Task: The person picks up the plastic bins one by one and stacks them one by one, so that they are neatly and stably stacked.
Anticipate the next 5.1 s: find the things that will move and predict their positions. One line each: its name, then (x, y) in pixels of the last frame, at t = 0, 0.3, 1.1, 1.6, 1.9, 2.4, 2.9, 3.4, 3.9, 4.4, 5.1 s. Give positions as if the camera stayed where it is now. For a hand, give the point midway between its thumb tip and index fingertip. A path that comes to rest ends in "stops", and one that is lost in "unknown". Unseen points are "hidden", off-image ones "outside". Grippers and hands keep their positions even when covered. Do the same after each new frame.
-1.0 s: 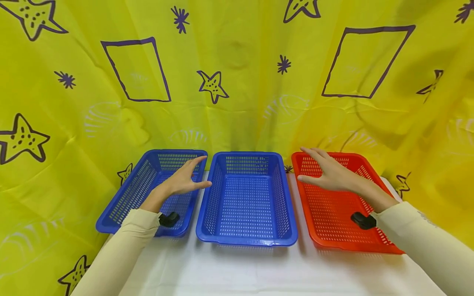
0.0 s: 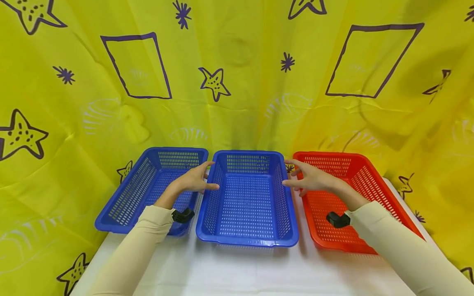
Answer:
blue perforated plastic bin: (247, 198) (247, 198) (248, 198) (249, 198) (248, 194) (244, 187) (236, 182) (209, 175) (180, 173) (160, 172) (154, 173)
left hand: (220, 174) (217, 178) (216, 181) (215, 181) (214, 177) (206, 168) (196, 163) (170, 158) (144, 157) (122, 156) (118, 156)
right hand: (288, 173) (287, 180) (289, 187) (290, 184) (291, 180) (290, 171) (284, 164) (257, 157) (229, 155) (209, 154) (201, 155)

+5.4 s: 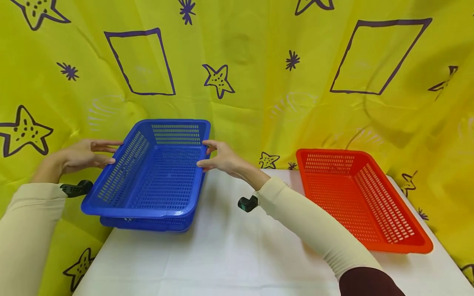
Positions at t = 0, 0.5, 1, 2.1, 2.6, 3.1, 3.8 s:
blue perforated plastic bin: (156, 169) (155, 173) (157, 176) (161, 182) (162, 184) stops
left hand: (121, 153) (122, 155) (125, 161) (131, 168) stops
right hand: (203, 153) (201, 157) (201, 162) (202, 171) stops

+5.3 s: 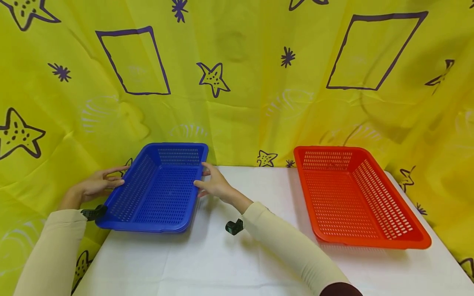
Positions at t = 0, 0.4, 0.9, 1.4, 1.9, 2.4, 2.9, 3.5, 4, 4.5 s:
blue perforated plastic bin: (160, 187) (160, 187) (160, 186) (160, 187) (167, 188) (183, 190) (202, 191) (230, 194) (243, 195) (243, 193)
blue perforated plastic bin: (146, 231) (146, 231) (145, 232) (145, 232) (152, 234) (170, 237) (194, 241) (226, 243) (241, 245) (242, 241)
left hand: (130, 174) (131, 175) (131, 175) (132, 175) (138, 176) (153, 177) (171, 178) (195, 180) (207, 182) (207, 180)
right hand: (201, 173) (200, 175) (201, 175) (202, 175) (209, 176) (225, 178) (245, 180) (273, 182) (286, 182) (286, 180)

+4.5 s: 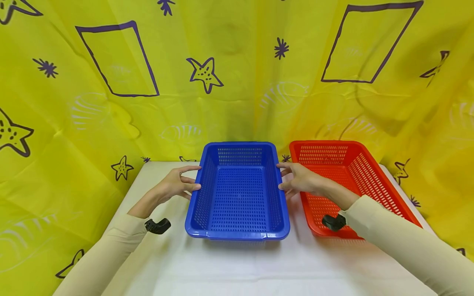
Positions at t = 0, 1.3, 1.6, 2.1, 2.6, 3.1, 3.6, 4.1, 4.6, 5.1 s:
blue perforated plastic bin: (238, 239) (242, 251) stops
left hand: (202, 178) (207, 150) (210, 144) (216, 145) (245, 145) (280, 149) (305, 153) (314, 154) (307, 157) (307, 174)
right hand: (281, 176) (281, 155) (280, 148) (289, 150) (319, 147) (354, 147) (380, 150) (387, 155) (392, 166) (391, 173)

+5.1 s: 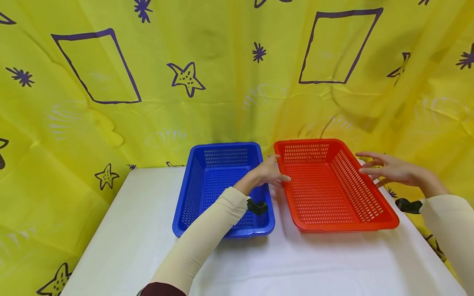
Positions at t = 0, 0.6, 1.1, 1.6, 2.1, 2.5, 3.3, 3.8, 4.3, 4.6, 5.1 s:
red perforated plastic bin: (327, 185) (327, 184) (327, 184) (327, 184) (328, 184) (330, 180) (330, 170) (318, 164) (293, 161) (276, 162) (246, 165)
left hand: (289, 169) (289, 173) (288, 173) (289, 172) (287, 172) (289, 167) (284, 153) (269, 146) (245, 144) (227, 147) (201, 152)
right hand: (364, 164) (361, 167) (360, 168) (361, 168) (364, 166) (370, 162) (373, 151) (362, 144) (337, 140) (320, 141) (292, 144)

